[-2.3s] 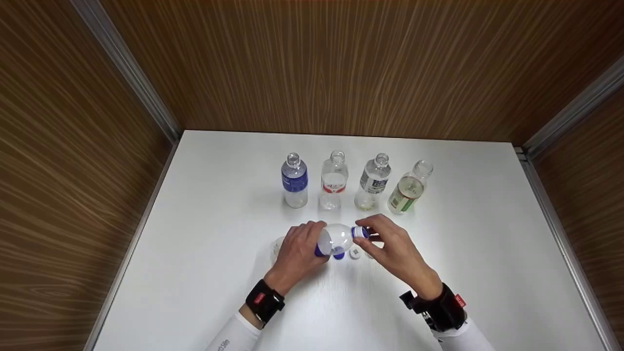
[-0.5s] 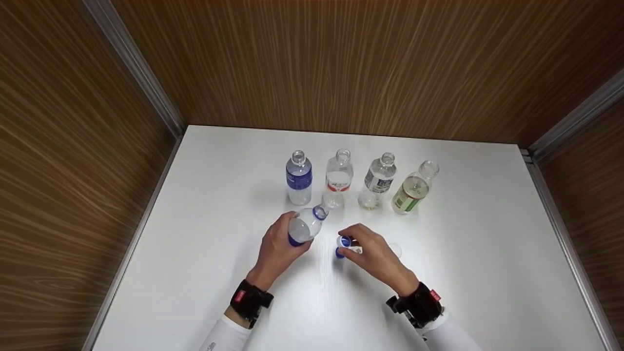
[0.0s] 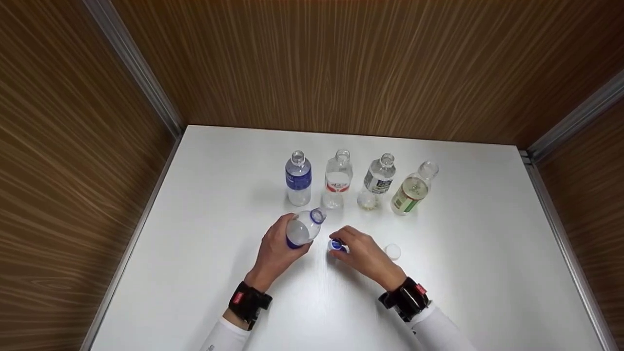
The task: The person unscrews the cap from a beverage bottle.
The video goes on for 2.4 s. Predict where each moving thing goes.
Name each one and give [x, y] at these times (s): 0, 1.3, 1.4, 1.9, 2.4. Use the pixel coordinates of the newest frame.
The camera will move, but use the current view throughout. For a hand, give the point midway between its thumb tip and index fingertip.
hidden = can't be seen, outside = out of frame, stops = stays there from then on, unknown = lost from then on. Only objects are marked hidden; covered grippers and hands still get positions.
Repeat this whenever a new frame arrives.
blue and white bottle cap: [335, 245] [322, 250] stops
right hand: [336, 243] [327, 250] [327, 251] [325, 246] [361, 225]

